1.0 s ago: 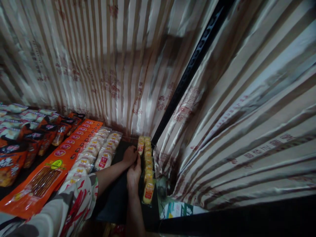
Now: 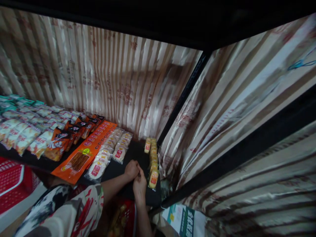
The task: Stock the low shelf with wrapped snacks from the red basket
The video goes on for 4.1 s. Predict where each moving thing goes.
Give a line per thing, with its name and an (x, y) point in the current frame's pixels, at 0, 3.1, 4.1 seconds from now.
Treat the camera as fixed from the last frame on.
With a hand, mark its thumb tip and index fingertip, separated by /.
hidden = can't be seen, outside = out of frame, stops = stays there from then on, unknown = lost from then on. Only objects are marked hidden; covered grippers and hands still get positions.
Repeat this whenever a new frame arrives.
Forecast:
yellow wrapped cake with red label: hidden (95, 223) (100, 217)
left hand: (136, 166)/(139, 168) (89, 235)/(93, 225) (94, 229)/(95, 221)
right hand: (135, 176)/(137, 164) (100, 221)/(100, 211) (104, 219)/(109, 211)

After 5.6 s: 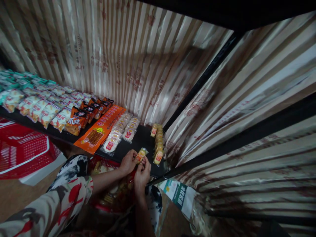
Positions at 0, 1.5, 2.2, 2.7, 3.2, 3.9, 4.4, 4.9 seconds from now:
yellow wrapped cake with red label: (141, 156) (150, 138) (153, 134) stops
left hand: (137, 159)/(137, 158) (147, 141)/(147, 140) (150, 138)/(150, 137) (151, 137)/(152, 137) (152, 137)/(152, 137) (152, 137)/(152, 137) (151, 137)/(151, 136) (146, 143)/(149, 143)
right hand: (142, 164)/(144, 156) (152, 143)/(150, 140) (152, 140)/(151, 138) (153, 140)/(153, 137) (154, 140)/(154, 138) (154, 139)/(154, 137) (154, 140)/(153, 137) (150, 147)/(148, 142)

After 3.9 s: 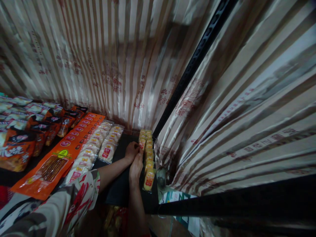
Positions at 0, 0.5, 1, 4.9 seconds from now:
left hand: (139, 148)/(139, 148) (137, 148)/(138, 147) (130, 160)/(134, 160) (85, 232)/(92, 218)
right hand: (140, 154)/(141, 149) (139, 154)/(139, 149) (133, 168)/(132, 160) unknown

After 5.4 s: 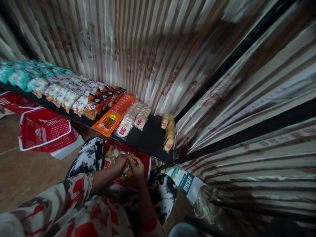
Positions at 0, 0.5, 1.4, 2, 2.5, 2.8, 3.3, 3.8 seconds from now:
yellow wrapped cake with red label: (131, 159) (130, 159) (136, 152) (153, 139) (159, 135) (161, 132) (164, 129) (165, 128)
right hand: (131, 161)/(131, 158) (128, 165)/(126, 160) (136, 161)/(133, 157) (151, 147)/(149, 141) (155, 145)/(155, 136) (156, 141)/(157, 133) (158, 136)/(161, 130) (158, 135)/(163, 128)

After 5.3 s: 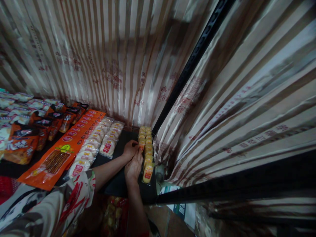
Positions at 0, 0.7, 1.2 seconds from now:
left hand: (138, 146)/(139, 145) (135, 148)/(137, 147) (131, 155)/(133, 153)
right hand: (133, 160)/(137, 148) (131, 161)/(135, 149) (127, 170)/(131, 157)

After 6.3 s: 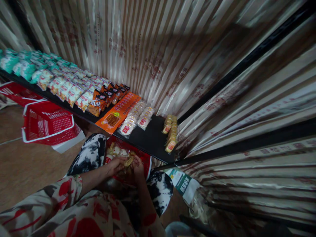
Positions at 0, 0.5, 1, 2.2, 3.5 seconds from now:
yellow wrapped cake with red label: (129, 161) (129, 160) (133, 161) (152, 148) (165, 133)
left hand: (127, 163)/(127, 160) (126, 163)/(130, 158) (128, 158)/(130, 162) (150, 150)/(150, 149) (161, 135)/(161, 135)

